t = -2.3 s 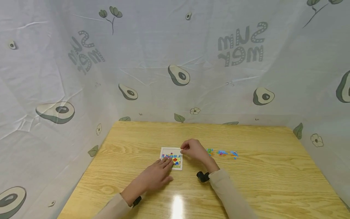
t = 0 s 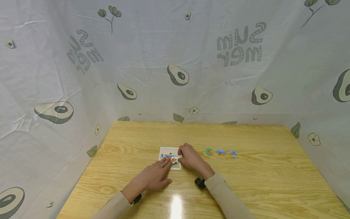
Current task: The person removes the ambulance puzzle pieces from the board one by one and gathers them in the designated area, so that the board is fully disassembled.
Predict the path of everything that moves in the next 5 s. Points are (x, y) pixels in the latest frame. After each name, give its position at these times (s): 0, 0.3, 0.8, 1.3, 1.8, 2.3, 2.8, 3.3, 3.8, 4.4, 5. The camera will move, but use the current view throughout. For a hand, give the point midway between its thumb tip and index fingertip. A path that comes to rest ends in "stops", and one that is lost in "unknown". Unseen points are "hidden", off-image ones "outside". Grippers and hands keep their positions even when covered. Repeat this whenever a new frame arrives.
puzzle piece with red cross: (176, 158) (176, 158) (177, 153) (175, 158) (175, 157) (181, 143) (199, 138) (217, 145) (230, 153) (235, 161) (235, 164)
right hand: (182, 158) (182, 157) (183, 153) (182, 156) (182, 156) (188, 143) (206, 137) (224, 144) (237, 151) (242, 160) (242, 160)

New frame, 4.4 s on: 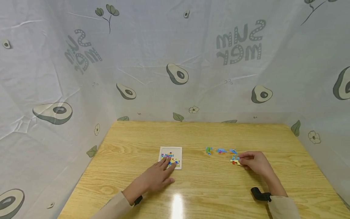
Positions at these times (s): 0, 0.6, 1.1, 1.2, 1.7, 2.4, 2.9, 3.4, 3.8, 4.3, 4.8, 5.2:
right hand: (242, 159) (242, 159) (243, 164) (243, 163) (242, 163) (231, 146) (198, 145) (177, 155) (173, 157) (173, 158) (173, 157) (175, 153)

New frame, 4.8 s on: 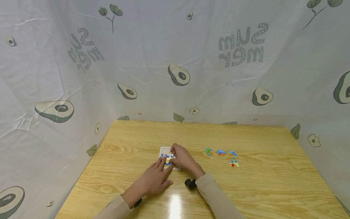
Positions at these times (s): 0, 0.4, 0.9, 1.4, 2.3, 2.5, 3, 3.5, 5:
yellow puzzle piece with blue window: (170, 157) (170, 157) (179, 147) (201, 149) (221, 161) (221, 162) stops
right hand: (173, 157) (175, 154) (185, 145) (206, 146) (226, 158) (227, 159) (227, 159) (228, 161) (201, 145)

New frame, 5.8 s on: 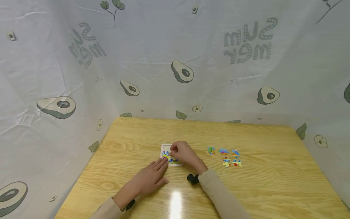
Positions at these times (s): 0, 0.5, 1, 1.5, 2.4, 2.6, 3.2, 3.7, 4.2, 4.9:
puzzle piece with ambulance windshield: (166, 154) (166, 154) (166, 154) (166, 153) (165, 152) (166, 151) (175, 144) (187, 145) (200, 149) (214, 158)
right hand: (173, 152) (172, 155) (172, 155) (172, 154) (173, 152) (173, 151) (182, 144) (193, 144) (207, 148) (221, 157)

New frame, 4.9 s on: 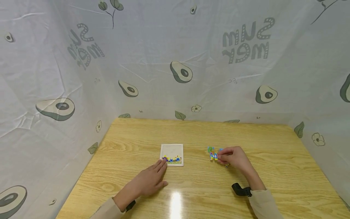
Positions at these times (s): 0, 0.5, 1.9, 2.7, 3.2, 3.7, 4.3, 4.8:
right hand: (221, 156) (220, 159) (219, 160) (197, 152) (185, 154) (181, 159) stops

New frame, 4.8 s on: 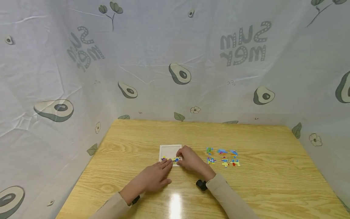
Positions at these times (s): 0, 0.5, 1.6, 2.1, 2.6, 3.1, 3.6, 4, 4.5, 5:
corner puzzle piece with blue wheel: (177, 161) (177, 161) (177, 159) (185, 152) (201, 148) (218, 150) (229, 161) (237, 169) (240, 171) (241, 173)
right hand: (180, 160) (181, 160) (181, 156) (191, 151) (207, 147) (224, 149) (234, 159) (242, 168) (245, 169) (246, 172)

